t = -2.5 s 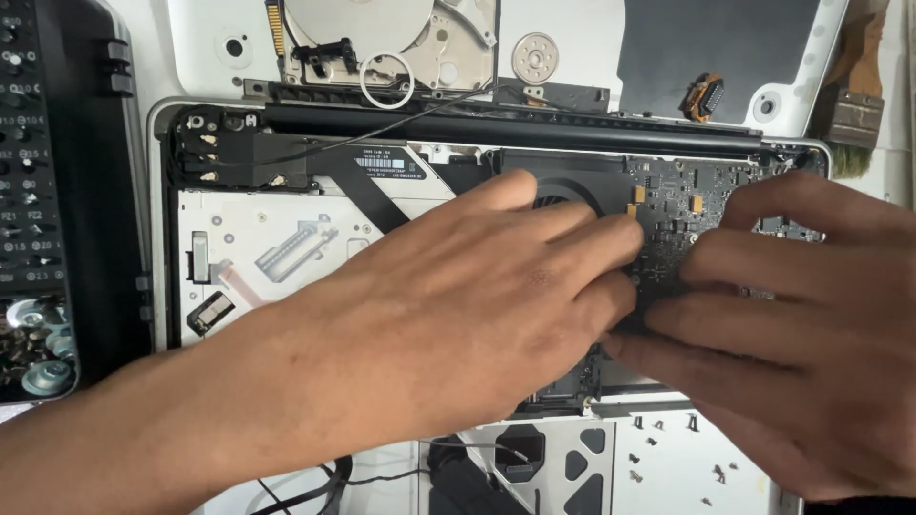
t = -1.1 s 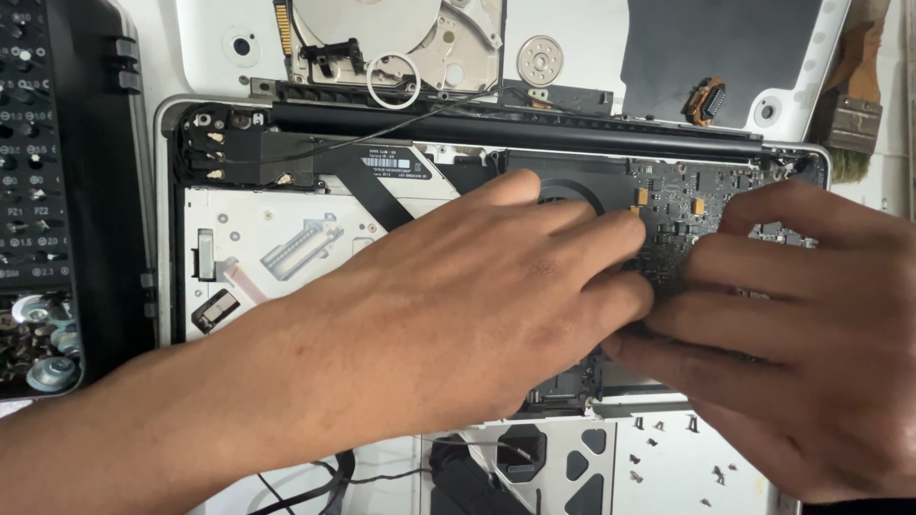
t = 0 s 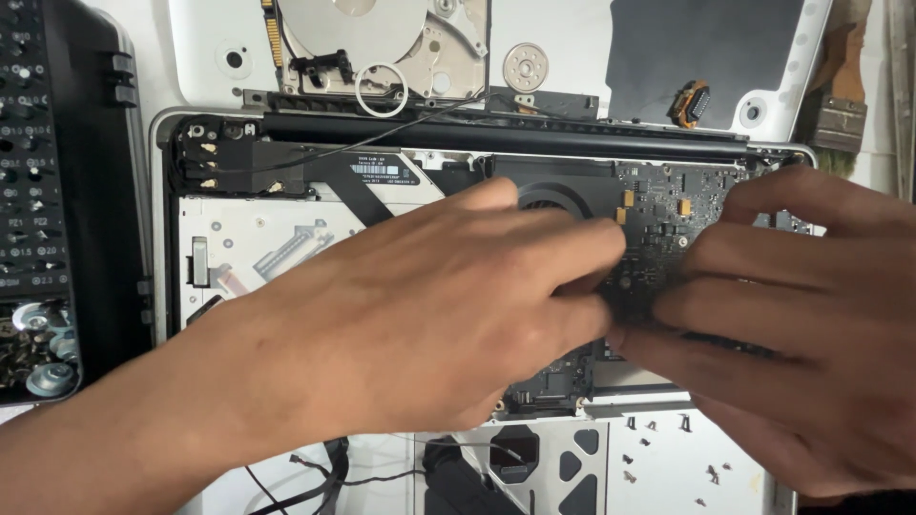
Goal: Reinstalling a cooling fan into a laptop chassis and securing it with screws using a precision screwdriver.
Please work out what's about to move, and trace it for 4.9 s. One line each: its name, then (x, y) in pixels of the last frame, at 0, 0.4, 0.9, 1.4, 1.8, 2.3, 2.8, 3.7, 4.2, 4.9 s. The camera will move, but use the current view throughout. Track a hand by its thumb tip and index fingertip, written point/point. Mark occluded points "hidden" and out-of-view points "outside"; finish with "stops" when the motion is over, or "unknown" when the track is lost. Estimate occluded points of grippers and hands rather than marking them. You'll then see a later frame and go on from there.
left hand: (502, 343)/(529, 346) (587, 296)/(541, 329) (537, 287)/(534, 335) (515, 312)/(523, 336) (506, 339)/(521, 352) (493, 378)/(477, 385) (499, 366)/(480, 380) (494, 396)/(457, 401) (494, 392)/(467, 396) (516, 388)/(468, 398)
right hand: (675, 358)/(614, 331) (669, 360)/(613, 338) (591, 323)/(615, 311) (605, 359)/(598, 336) (599, 362)/(607, 342) (646, 365)/(583, 337) (644, 375)/(592, 352) (653, 365)/(600, 352) (635, 368)/(592, 346) (642, 347)/(586, 342)

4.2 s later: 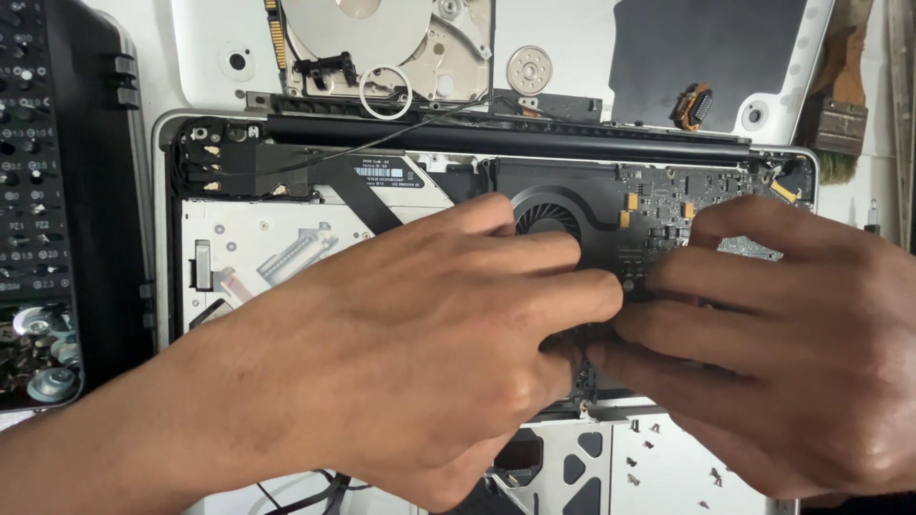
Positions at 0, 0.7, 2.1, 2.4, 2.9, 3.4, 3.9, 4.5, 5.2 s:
left hand: (494, 394)/(467, 398) (517, 390)/(469, 400) (511, 307)/(514, 345) (509, 302)/(517, 347) (553, 308)/(537, 343) (531, 307)/(536, 352) (536, 308)/(532, 359) (547, 314)/(550, 356) (511, 317)/(514, 367)
right hand: (636, 370)/(593, 348) (643, 349)/(586, 344) (670, 362)/(603, 360) (672, 349)/(601, 350) (671, 359)/(599, 352) (671, 370)/(599, 358) (668, 384)/(597, 364) (596, 355)/(615, 357) (582, 364)/(609, 386)

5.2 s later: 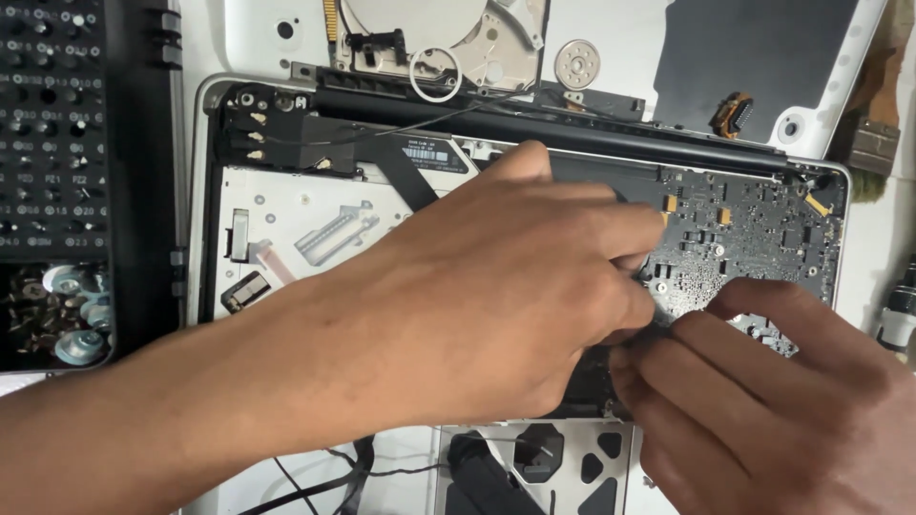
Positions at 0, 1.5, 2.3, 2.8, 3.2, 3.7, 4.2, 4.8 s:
left hand: (549, 312)/(553, 361) (549, 316)/(553, 356) (576, 303)/(561, 344) (585, 308)/(573, 342) (580, 309)/(577, 343) (581, 306)/(579, 346) (621, 333)/(587, 348) (616, 334)/(608, 343)
right hand: (628, 361)/(648, 385) (682, 387)/(601, 343) (668, 388)/(616, 370) (683, 385)/(629, 359) (689, 382)/(633, 345) (679, 387)/(645, 343) (694, 390)/(630, 347) (756, 288)/(711, 291)

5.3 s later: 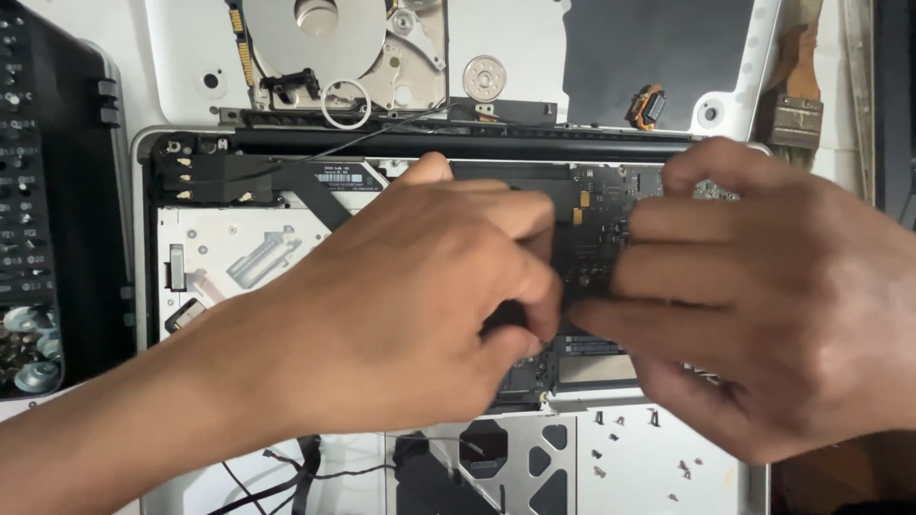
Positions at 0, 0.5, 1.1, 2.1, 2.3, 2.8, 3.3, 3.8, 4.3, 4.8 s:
left hand: (516, 330)/(526, 360) (548, 389)/(480, 409) (519, 402)/(440, 390) (521, 352)/(483, 356) (510, 303)/(514, 327) (489, 311)/(487, 343) (475, 297)/(478, 340) (508, 329)/(502, 327) (510, 323)/(496, 334) (475, 301)/(500, 327)
right hand: (627, 333)/(580, 322) (626, 321)/(591, 313) (628, 334)/(638, 330) (626, 372)/(558, 355) (613, 392)/(556, 354) (583, 388)/(525, 368) (567, 393)/(527, 344) (543, 375)/(533, 355) (533, 376)/(533, 364) (570, 377)/(527, 353)

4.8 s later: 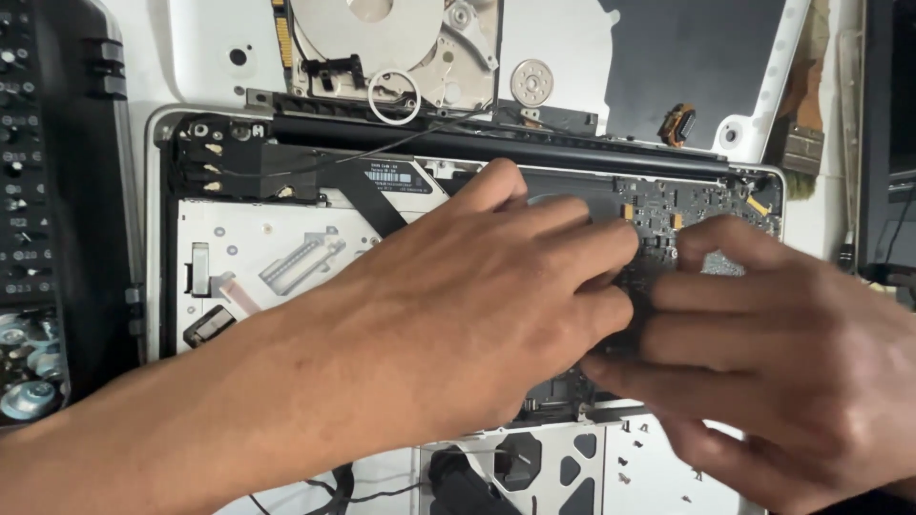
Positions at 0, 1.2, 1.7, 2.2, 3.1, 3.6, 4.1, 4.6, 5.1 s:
precision screwdriver: (846, 257) (846, 257) (846, 257) (846, 257) (846, 257) (886, 390) outside outside outside
left hand: (525, 322)/(553, 348) (565, 366)/(527, 373) (521, 360)/(552, 365) (570, 347)/(581, 309) (573, 313)/(578, 216) (568, 317)/(572, 219) (567, 314)/(575, 227) (559, 313)/(570, 227) (554, 304)/(566, 226)
right hand: (655, 407)/(595, 379) (663, 391)/(623, 393) (725, 318)/(674, 305) (739, 298)/(706, 285) (824, 397)/(868, 374) outside/(906, 473) outside outside outside

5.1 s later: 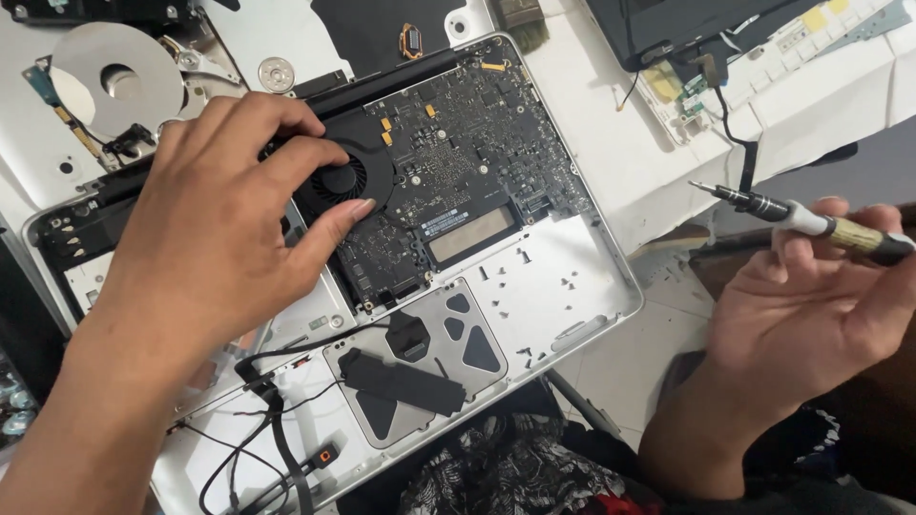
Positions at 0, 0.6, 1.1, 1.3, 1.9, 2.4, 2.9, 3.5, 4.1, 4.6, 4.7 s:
precision screwdriver: (819, 225) (703, 269) (583, 292) (550, 299) (570, 325) (465, 400) (462, 418) (436, 426) (436, 421) (413, 431) (407, 433)
tiny screw: hidden hidden (497, 282) (486, 281) (483, 284) (438, 311) (436, 312) (431, 313) (430, 310) (415, 319) (413, 321)
left hand: (360, 214)/(335, 157) (360, 214)/(333, 161) (361, 212)/(335, 154) (361, 213)/(335, 153) (404, 286)/(401, 237) (414, 342)/(412, 314) (412, 340)/(413, 323) (410, 340)/(408, 324) (411, 338)/(402, 324) (403, 337)/(397, 340) (396, 332)/(376, 346)
right hand: (913, 261)/(880, 218) (850, 323)/(811, 266) (723, 334)/(694, 313) (698, 330)/(669, 308) (734, 315)/(706, 287) (708, 326)/(674, 299) (702, 330)/(669, 302) (688, 331)/(660, 305) (685, 334)/(655, 303) (665, 347)/(639, 317) (658, 349)/(642, 311)

